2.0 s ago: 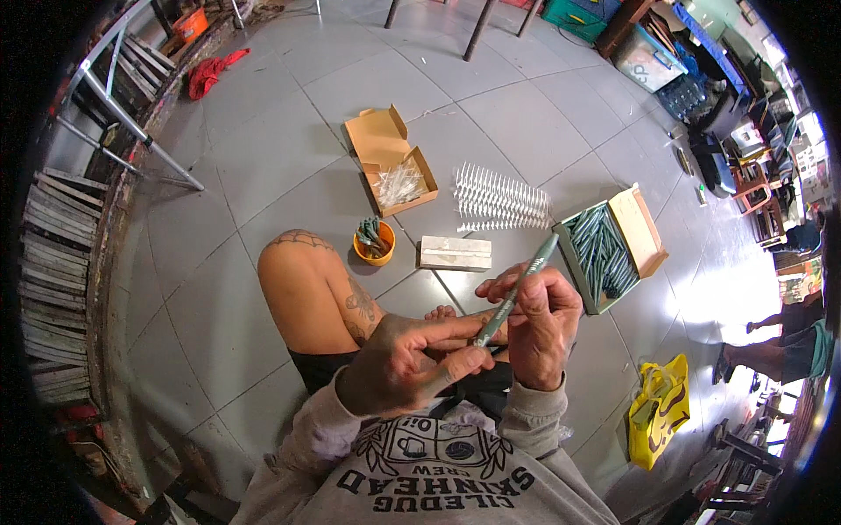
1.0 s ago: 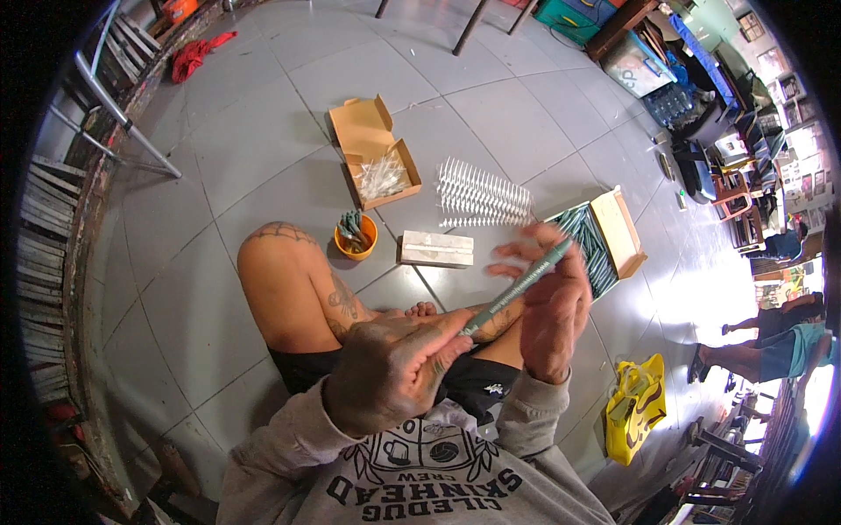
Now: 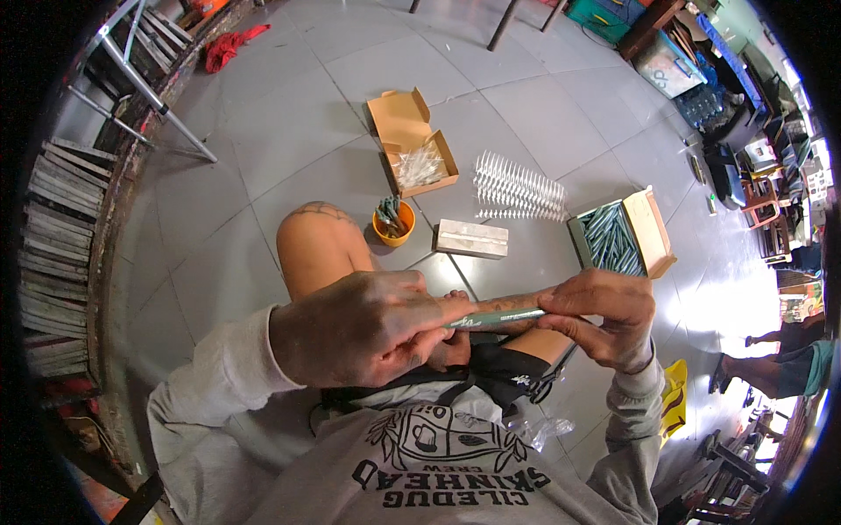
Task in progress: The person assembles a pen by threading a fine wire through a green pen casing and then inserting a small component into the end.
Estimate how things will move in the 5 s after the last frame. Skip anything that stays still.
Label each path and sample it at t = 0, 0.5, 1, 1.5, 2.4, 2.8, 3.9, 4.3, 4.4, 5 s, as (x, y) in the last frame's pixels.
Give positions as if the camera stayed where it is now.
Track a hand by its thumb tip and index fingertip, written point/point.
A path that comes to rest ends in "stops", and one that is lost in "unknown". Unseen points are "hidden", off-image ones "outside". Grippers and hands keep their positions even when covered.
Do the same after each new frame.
green pen with white logo: (497, 318) (478, 284) (466, 279) (418, 336) (340, 232) (347, 246) stops
plain green pen: hidden hidden hidden hidden hidden hidden hidden (488, 233) (482, 239) (468, 230)
left hand: (435, 340)/(475, 305) (439, 291)/(459, 269) (446, 282)/(453, 244) (406, 347)/(412, 324) (279, 249)/(276, 247) (286, 236)/(282, 230) (428, 257)/(429, 233) (435, 256)/(443, 229) (428, 257)/(436, 227) (459, 219)/(445, 201)
right hand: (544, 327)/(549, 304) (546, 305)/(547, 283) (525, 315)/(541, 298) (487, 360)/(507, 334) (483, 298)/(489, 286) (488, 298)/(491, 286) (598, 242)/(601, 238) (499, 243)/(499, 235) (495, 246)/(494, 237) (477, 246)/(478, 240)

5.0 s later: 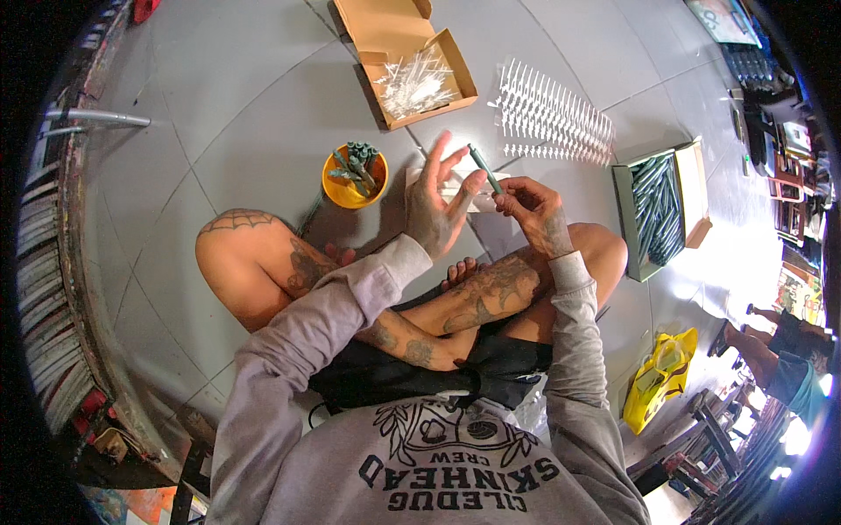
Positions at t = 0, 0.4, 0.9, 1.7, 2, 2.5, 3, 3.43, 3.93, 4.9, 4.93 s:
plain green pen: (488, 175) (468, 171) (472, 170) (488, 192) (485, 193) (487, 194) (484, 192) (483, 192) hidden hidden hidden
small clear strip with white print: hidden hidden hidden hidden hidden hidden hidden hidden (404, 91) (484, 186) (485, 186)
left hand: (482, 176)/(458, 139) (463, 153)/(469, 159) (467, 155)/(472, 160) (464, 199)/(472, 179) (458, 191)/(456, 189) (460, 191)/(455, 187) (463, 193)/(459, 185) (470, 198)/(461, 186) (489, 207)/(482, 197) (479, 183)/(478, 183) (479, 184)/(477, 184)
right hand: (500, 199)/(502, 189) (505, 207)/(504, 206) (506, 197)/(501, 206) (518, 195)/(519, 187) (513, 193)/(511, 187) (523, 181)/(527, 181) (512, 188)/(514, 189) (457, 108)/(460, 100) (410, 94)/(406, 90) (500, 186)/(489, 174) (499, 187)/(488, 175)

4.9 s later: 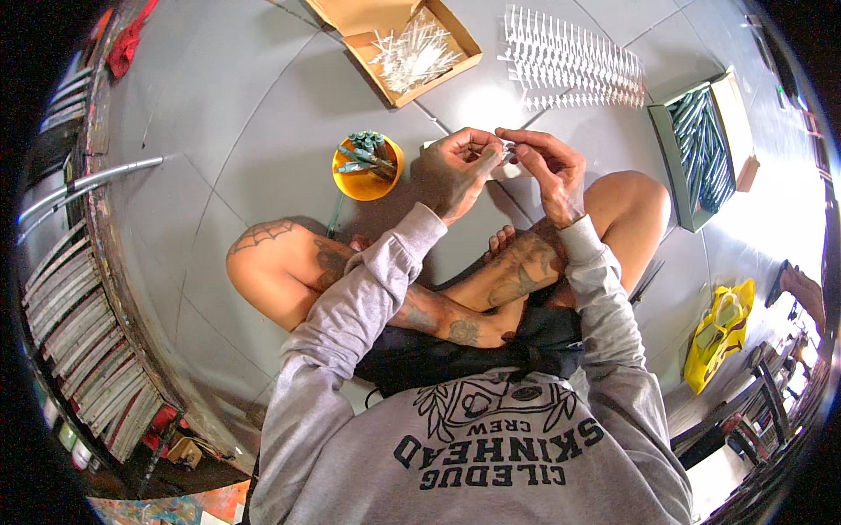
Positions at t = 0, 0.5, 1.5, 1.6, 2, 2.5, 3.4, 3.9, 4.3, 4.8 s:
small clear strip with white print: (507, 150) (509, 148) (499, 138) (500, 138) (496, 137) (504, 138) (497, 179) (489, 143) (476, 141) (477, 145)
left hand: (501, 149)/(499, 148) (505, 149)/(502, 150) (497, 134)/(493, 135) (498, 135)/(496, 136) (494, 133)/(493, 134) (496, 133)/(498, 135) (503, 159)/(497, 152) (507, 150)/(503, 129) (502, 144)/(503, 143) (506, 146)/(507, 144)
right hand: (522, 147)/(509, 136) (517, 141)/(532, 103) (509, 144)/(502, 142) (510, 144)/(503, 142) (512, 144)/(500, 141) (512, 146)/(511, 139) (520, 143)/(517, 142) (519, 150)/(516, 150) stops

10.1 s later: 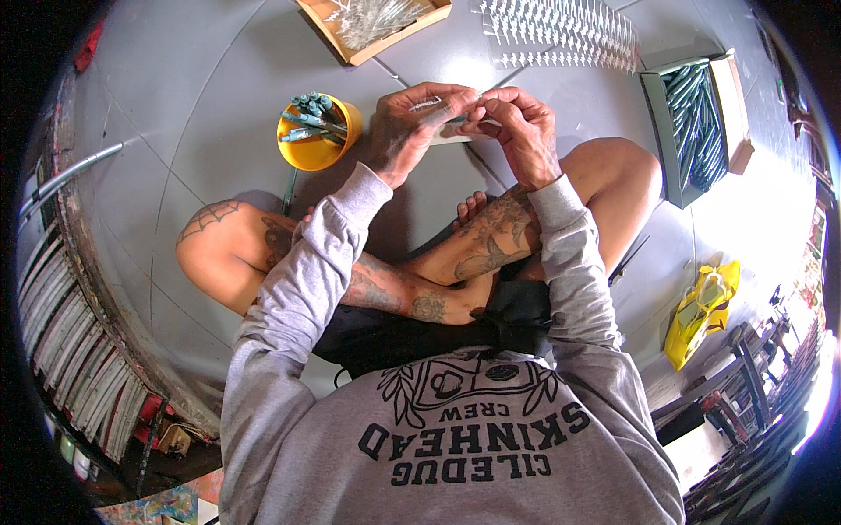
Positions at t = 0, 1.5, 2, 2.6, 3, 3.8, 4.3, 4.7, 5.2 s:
small clear strip with white print: (434, 104) (436, 113) (437, 124) (457, 291) (479, 399) (589, 445) (582, 484) (590, 478) (584, 496)
left hand: (464, 100)/(469, 97) (473, 108)/(476, 101) (481, 120)/(487, 118) (549, 290)/(546, 248) (571, 393)/(571, 351) (559, 441)/(563, 457) (552, 484)/(559, 483) (549, 475)/(564, 488) (551, 486)/(569, 507)
right hand: (493, 101)/(480, 102) (486, 105)/(482, 102) (503, 129)/(493, 126) (584, 281)/(563, 262) (614, 369)/(591, 357) (611, 459)/(591, 438) (607, 496)/(580, 482) (606, 490)/(608, 472) (596, 500)/(605, 489)

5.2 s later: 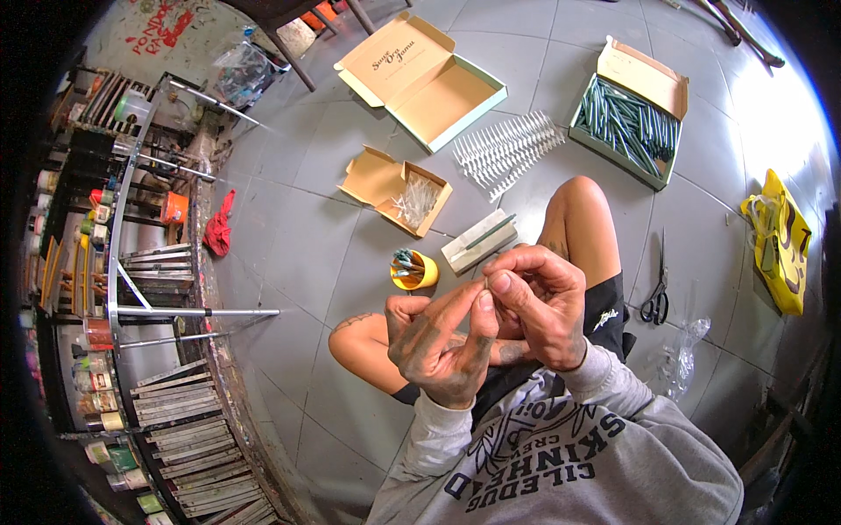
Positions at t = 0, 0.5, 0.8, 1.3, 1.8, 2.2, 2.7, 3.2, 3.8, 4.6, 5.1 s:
small clear strip with white print: (485, 280) (491, 294) (497, 294) (497, 289) (507, 295) (506, 312) (505, 321) (505, 314) (494, 322) (498, 332) (510, 333)
left hand: (486, 298)/(478, 285) (486, 307)/(476, 300) (492, 306)/(483, 301) (498, 302)/(493, 297) (502, 307)/(488, 300) (470, 322)/(472, 321) (501, 320)/(503, 320) (502, 321)/(492, 309) (486, 329)/(478, 323) (490, 336)/(482, 330) (493, 340)/(483, 333)
right hand: (499, 283)/(489, 269) (505, 294)/(499, 277) (508, 292)/(504, 276) (517, 291)/(503, 280) (529, 293)/(507, 286) (671, 314)/(669, 313) (665, 284)/(668, 278) (563, 310)/(550, 302) (514, 339)/(519, 315) (506, 352)/(508, 330) (507, 354)/(507, 333)

